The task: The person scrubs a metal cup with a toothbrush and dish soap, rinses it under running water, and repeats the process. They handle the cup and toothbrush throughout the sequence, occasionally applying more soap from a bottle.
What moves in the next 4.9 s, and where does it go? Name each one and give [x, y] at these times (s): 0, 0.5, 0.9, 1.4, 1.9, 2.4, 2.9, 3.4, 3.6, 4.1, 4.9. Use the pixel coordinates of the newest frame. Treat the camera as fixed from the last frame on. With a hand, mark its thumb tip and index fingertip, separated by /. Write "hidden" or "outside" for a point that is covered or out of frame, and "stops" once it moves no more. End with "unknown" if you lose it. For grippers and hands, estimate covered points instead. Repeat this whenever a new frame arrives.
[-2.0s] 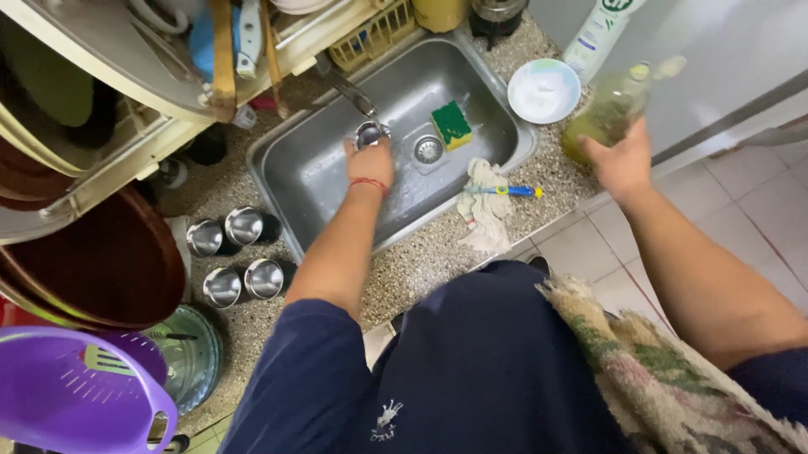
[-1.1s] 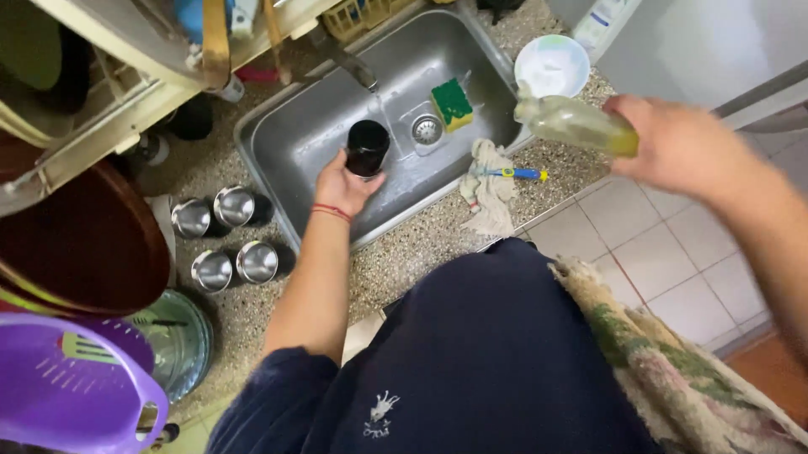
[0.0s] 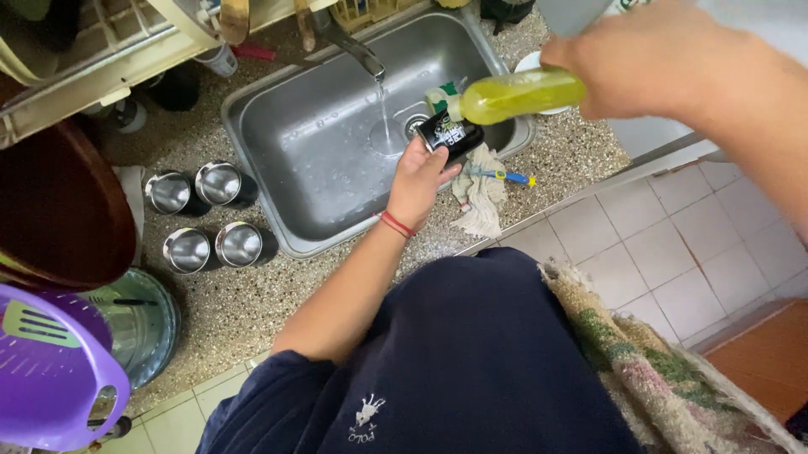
black metal cup with white logo: [451, 135] [444, 134] [424, 137] [401, 154] [411, 151] [413, 147] [420, 143] [427, 142] [433, 144] stops
clear bottle of yellow dish soap: [524, 95] [653, 96] [641, 96] stops
blue and yellow toothbrush: [504, 175] [504, 175] [504, 175] [502, 158] [470, 148] [475, 153] [464, 135] [490, 147] [481, 143] [491, 155] [488, 173]
left hand: [444, 148]/[445, 137] [449, 167]/[439, 127] [424, 177]/[419, 133] [385, 198]/[394, 155] [389, 196]/[404, 148] [392, 192]/[406, 142] [392, 186]/[409, 139] [397, 179]/[421, 128] [401, 181]/[430, 131] [395, 184]/[420, 126] [395, 184]/[420, 126]
right hand: [597, 101]/[580, 79] [587, 123]/[627, 100] [579, 158]/[596, 150] [516, 168]/[501, 152] [492, 143]/[476, 160] [492, 147]/[481, 159] [484, 127]/[492, 147] [501, 134]/[520, 154] [499, 136]/[523, 155] [509, 148]/[509, 161] [502, 161]/[519, 170]

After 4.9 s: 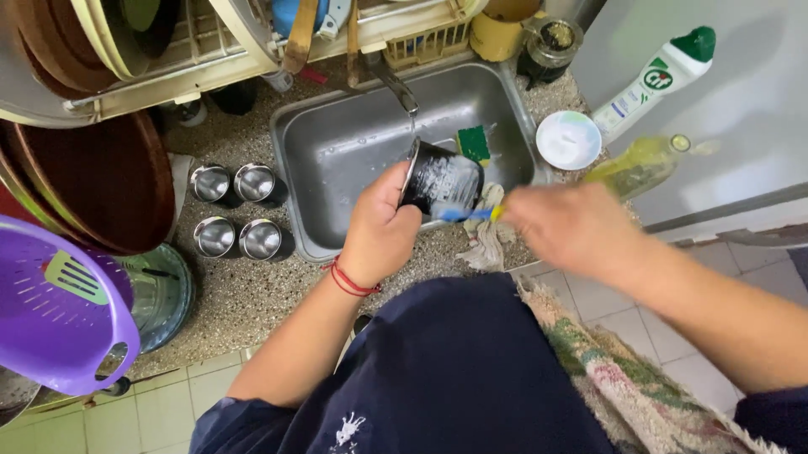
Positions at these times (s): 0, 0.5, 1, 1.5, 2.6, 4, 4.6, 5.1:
black metal cup with white logo: [443, 182] [441, 182] [459, 203] [463, 216] [462, 237] [453, 215] [455, 214] [463, 198]
blue and yellow toothbrush: [490, 213] [560, 156] [529, 175] [529, 157] [529, 239] [496, 213] [520, 188] [541, 179]
left hand: [405, 209]/[435, 162] [395, 218]/[432, 187] [399, 230]/[446, 204] [406, 223]/[459, 213] [404, 223]/[451, 226] [409, 190]/[424, 197] [408, 187]/[478, 204] [409, 182]/[475, 180]
right hand: [503, 204]/[521, 215] [576, 151]/[570, 148] [534, 182]/[571, 165] [543, 173]/[583, 165] [558, 219]/[572, 227] [528, 197]/[561, 185] [541, 212]/[558, 201] [558, 213]/[570, 212]

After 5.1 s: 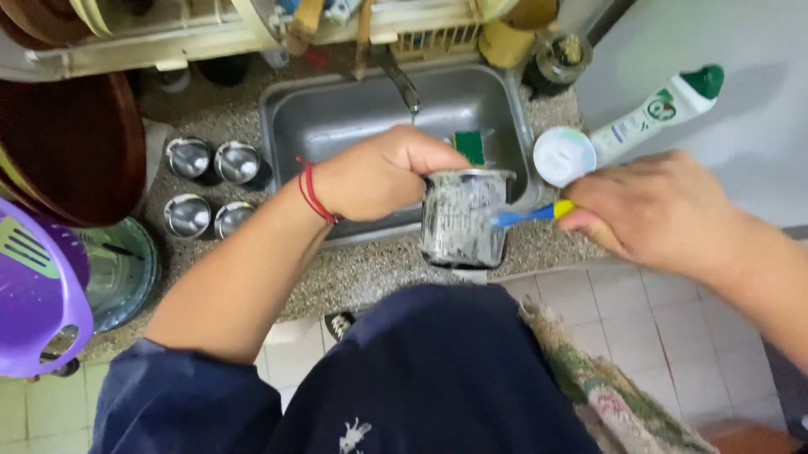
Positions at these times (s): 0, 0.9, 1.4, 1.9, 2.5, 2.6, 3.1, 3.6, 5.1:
black metal cup with white logo: [466, 218] [442, 158] [414, 147] [412, 150] [410, 159] [414, 161] [411, 152] [402, 153] [359, 203]
blue and yellow toothbrush: [550, 212] [523, 191] [516, 241] [533, 250] [524, 236] [527, 243] [533, 251] [506, 206] [438, 177]
left hand: [411, 194]/[481, 201] [405, 167]/[438, 168] [406, 151]/[412, 137] [404, 157]/[407, 146] [408, 145]/[402, 150] [416, 139]/[406, 151] [408, 144]/[404, 147] [397, 134]/[393, 147] [352, 195]/[350, 217]
right hand: [560, 247]/[569, 245] [536, 206]/[553, 198] [516, 236]/[506, 240] [531, 248]/[530, 233] [521, 236]/[518, 223] [523, 241]/[520, 230] [529, 248]/[526, 237] [499, 210]/[490, 210] [408, 128]/[398, 135]

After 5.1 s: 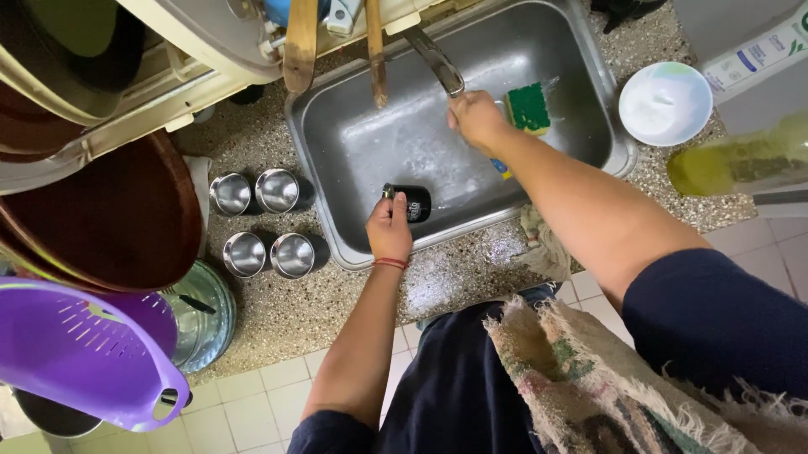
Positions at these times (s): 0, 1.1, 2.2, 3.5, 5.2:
black metal cup with white logo: [408, 203] [408, 205] [463, 120] [442, 119] [447, 126]
blue and yellow toothbrush: [494, 159] hidden [501, 125] [472, 164] [493, 156]
left hand: [399, 196]/[401, 220] [399, 195]/[396, 224] [458, 92]/[457, 91] [426, 103]/[426, 97] [442, 96]/[449, 104]
right hand: [449, 107]/[439, 117] [445, 100]/[449, 123] [461, 103]/[462, 101] [440, 103]/[440, 112] [452, 87]/[452, 100]

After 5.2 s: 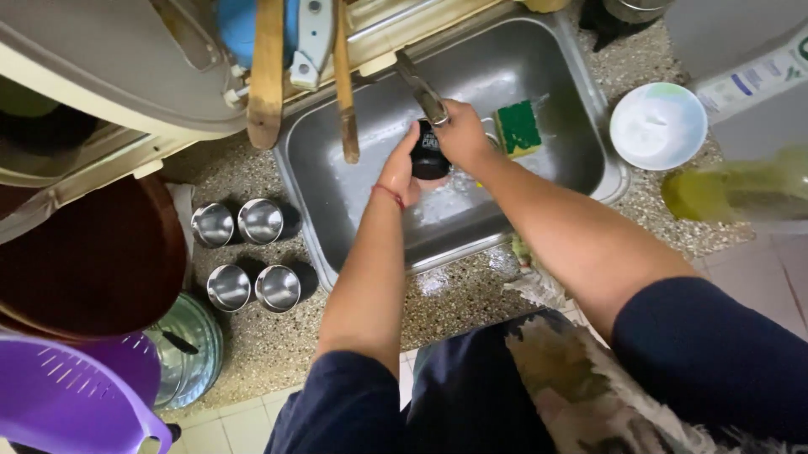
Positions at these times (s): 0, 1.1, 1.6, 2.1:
black metal cup with white logo: [429, 151] [408, 144] [404, 140] [444, 144]
blue and yellow toothbrush: [477, 180] [436, 166] [438, 156] hidden
left hand: [422, 123]/[431, 128] [386, 135]/[419, 142] [380, 127]/[410, 128] [434, 131]/[428, 125]
right hand: [433, 113]/[434, 125] [407, 108]/[421, 114] [408, 116]/[416, 124] [461, 127]/[449, 129]

